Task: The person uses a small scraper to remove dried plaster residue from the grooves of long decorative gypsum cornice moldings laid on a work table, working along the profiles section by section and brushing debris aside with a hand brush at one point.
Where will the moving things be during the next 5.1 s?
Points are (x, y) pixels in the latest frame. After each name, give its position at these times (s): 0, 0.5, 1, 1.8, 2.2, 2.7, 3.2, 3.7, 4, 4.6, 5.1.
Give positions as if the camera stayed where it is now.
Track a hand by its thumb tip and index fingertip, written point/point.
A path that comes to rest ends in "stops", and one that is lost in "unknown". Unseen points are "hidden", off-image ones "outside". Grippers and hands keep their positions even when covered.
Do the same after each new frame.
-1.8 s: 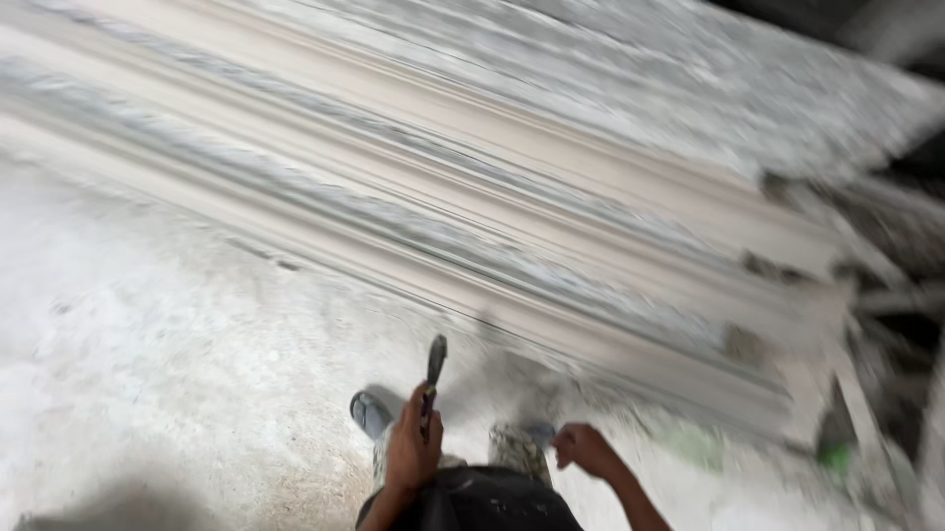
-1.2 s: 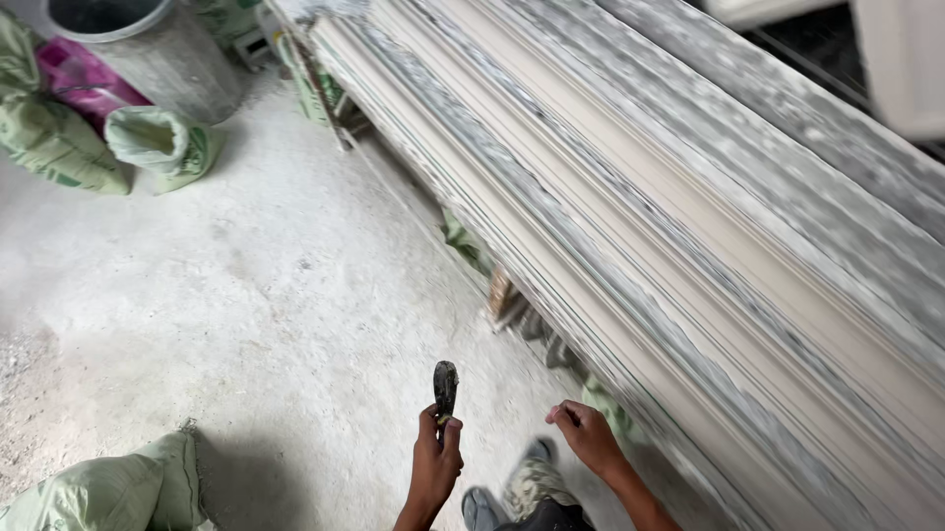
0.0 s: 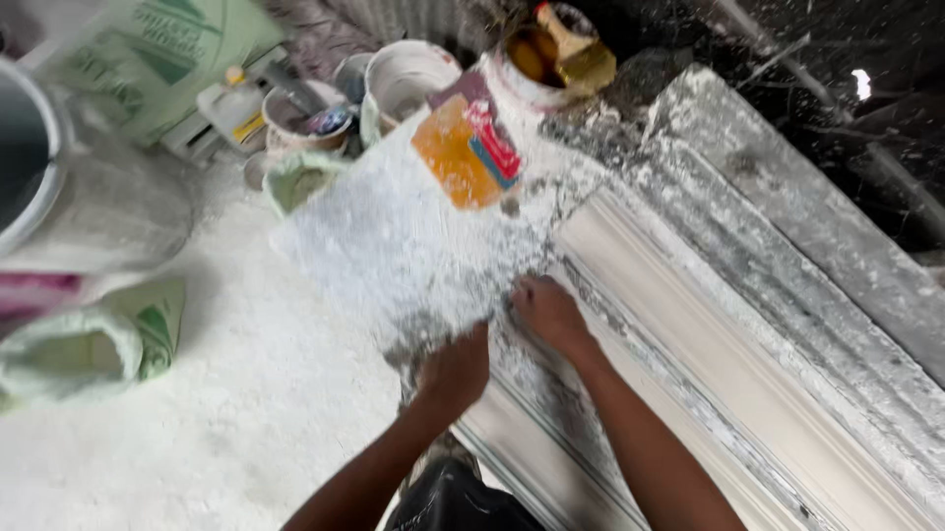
small metal scraper with purple handle: (484, 327) (497, 357) (508, 357) (522, 335) (522, 335) (534, 335) (534, 322) (525, 324) (544, 318) (601, 352) (678, 432)
left hand: (474, 360)/(473, 335) (480, 387)/(488, 359) (491, 377)/(499, 353) (510, 355)/(510, 345) (512, 354)/(517, 332) (533, 332)/(533, 315) (526, 341)/(524, 330) (546, 321)/(542, 318) (536, 329)/(538, 321) (606, 349)/(599, 340) (644, 421)/(646, 405)
right hand: (517, 293)/(523, 290) (536, 332)/(530, 337) (567, 328)/(568, 336) (554, 331)/(568, 337) (569, 333)/(571, 342) (565, 338)/(565, 345) (568, 338)/(568, 345) (565, 348)/(565, 348) (567, 344)/(566, 347) (594, 403)/(614, 362) (692, 450)/(684, 420)

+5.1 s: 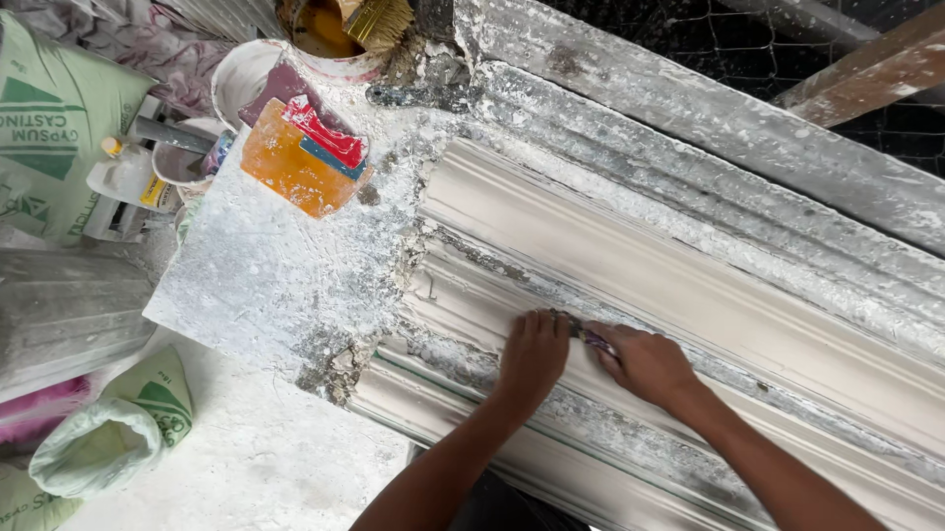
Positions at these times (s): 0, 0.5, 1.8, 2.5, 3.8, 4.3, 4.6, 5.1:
small metal scraper with purple handle: (582, 332) (514, 302) (727, 412) (909, 482) outside outside outside outside
left hand: (553, 331)/(552, 315) (484, 309)/(486, 280) (718, 408)/(706, 398) (892, 473)/(903, 466) outside outside outside outside
right hand: (589, 347)/(581, 319) (525, 317)/(518, 289) (659, 452)/(703, 453) outside outside outside outside outside

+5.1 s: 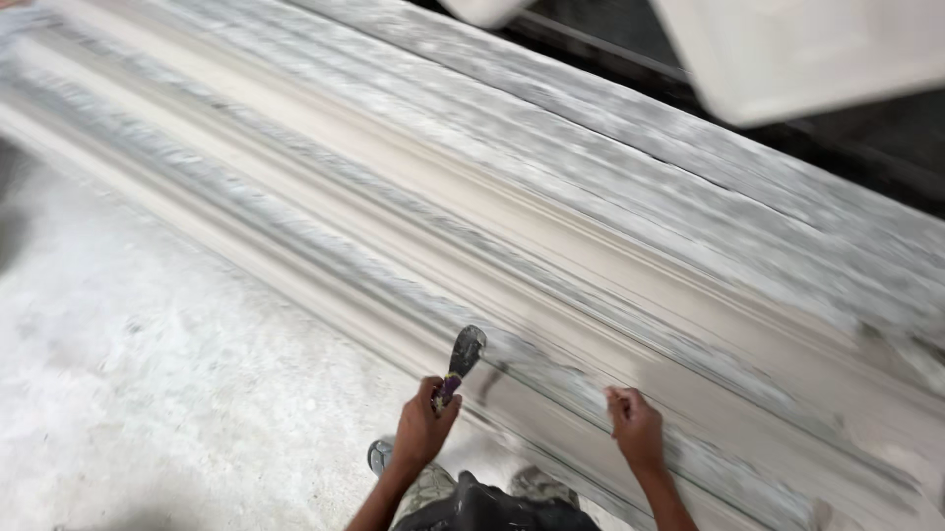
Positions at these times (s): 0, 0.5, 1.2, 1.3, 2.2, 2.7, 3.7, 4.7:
small metal scraper with purple handle: (453, 376) (222, 370) (111, 195) (104, 160) (69, 87) (63, 87) (94, 130) (86, 108)
left hand: (457, 398)/(442, 384) (217, 390)/(232, 383) (127, 211)/(103, 194) (120, 179)/(96, 159) (85, 102)/(74, 95) (86, 106)/(73, 93) (82, 144)/(92, 133) (61, 111)/(78, 108)
right hand: (614, 396)/(616, 395) (325, 316)/(330, 312) (196, 168)/(207, 151) (191, 157)/(200, 135) (165, 130)/(174, 113) (166, 131)/(172, 111) (169, 134)/(176, 115) (177, 211)/(207, 203)

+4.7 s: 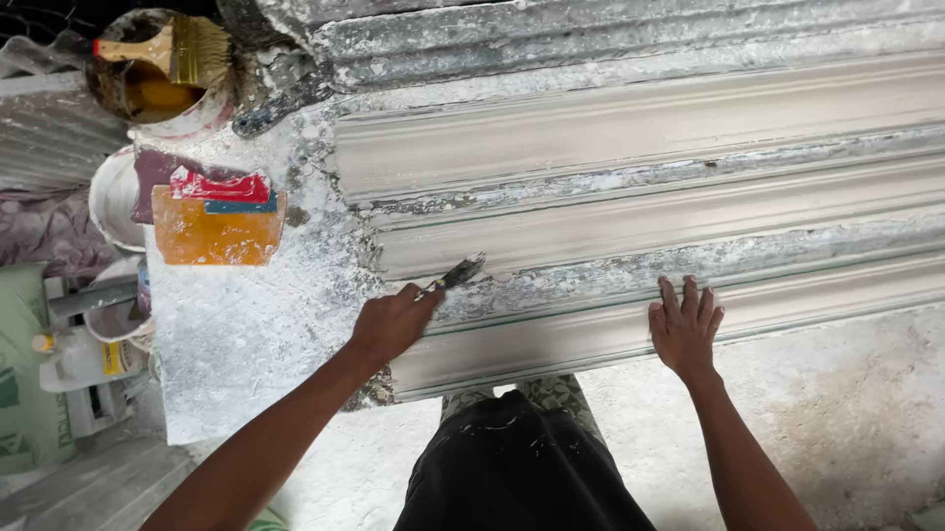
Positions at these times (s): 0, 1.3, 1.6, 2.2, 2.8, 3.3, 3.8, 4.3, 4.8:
small metal scraper with purple handle: (442, 283) (524, 269) (543, 267) (597, 255) (594, 244) (696, 228) (927, 205) (873, 210) outside
left hand: (418, 310)/(432, 291) (501, 289)/(515, 277) (523, 289)/(531, 278) (588, 274)/(592, 270) (591, 278)/(599, 249) (684, 247)/(693, 236) (931, 220)/(914, 221) (864, 234)/(865, 221) outside
right hand: (652, 306)/(662, 277) (637, 316)/(652, 287) (630, 321)/(646, 292) (608, 323)/(629, 291) (768, 286)/(793, 251) (768, 288)/(788, 253) (856, 315)/(887, 279) outside outside

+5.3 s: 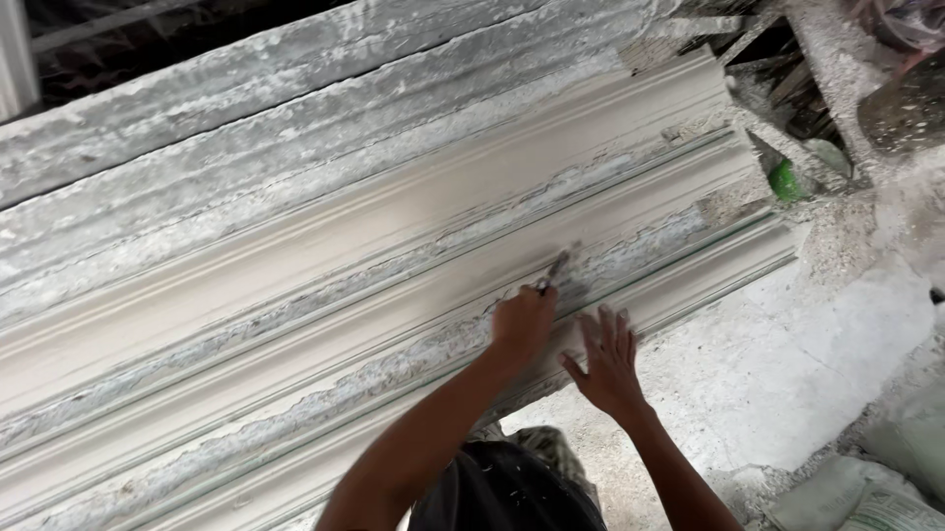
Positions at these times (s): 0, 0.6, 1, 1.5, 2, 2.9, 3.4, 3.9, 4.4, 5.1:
small metal scraper with purple handle: (546, 282) (578, 266) (604, 259) (651, 242) (673, 232) (498, 354) outside outside outside outside
left hand: (543, 307)/(544, 295) (570, 293)/(575, 278) (595, 286)/(599, 272) (648, 265)/(649, 250) (684, 253)/(679, 243) (515, 374)/(472, 361) outside outside outside outside
right hand: (561, 359)/(582, 316) (690, 259)/(703, 236) (713, 213)/(729, 184) (702, 220)/(723, 186) (702, 220)/(722, 185) (623, 232)/(621, 224) (272, 462)/(294, 454) outside outside outside

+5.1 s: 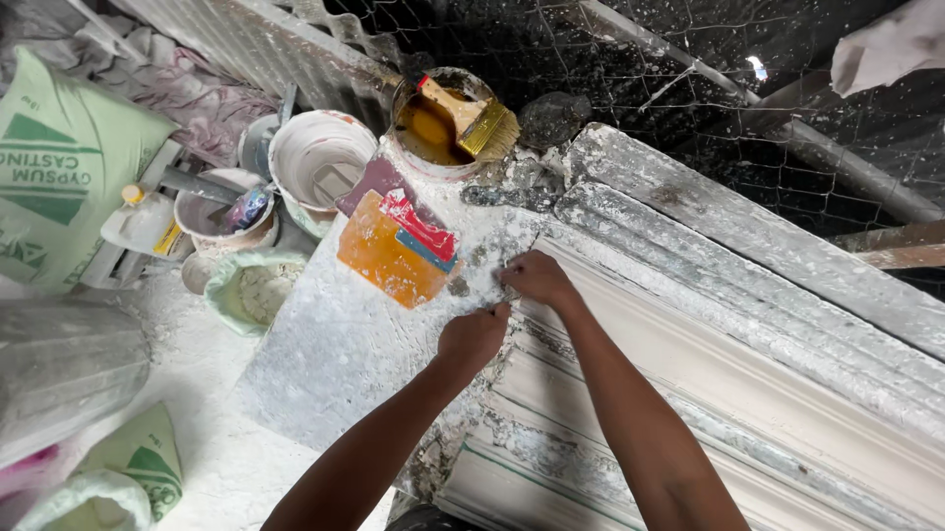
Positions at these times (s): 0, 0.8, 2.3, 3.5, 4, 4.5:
small metal scraper with purple handle: (499, 307) (505, 310) (496, 301) hidden (507, 286) (499, 265)
left hand: (492, 324)/(490, 316) (499, 333)/(499, 323) (489, 320)/(490, 310) (495, 304)/(494, 304) (498, 307)/(498, 293) (506, 274)/(494, 283)
right hand: (500, 275)/(509, 278) (539, 269)/(524, 266) (533, 262)/(520, 267) (554, 280)/(560, 282) (552, 286)/(557, 286) (548, 289)/(552, 289)

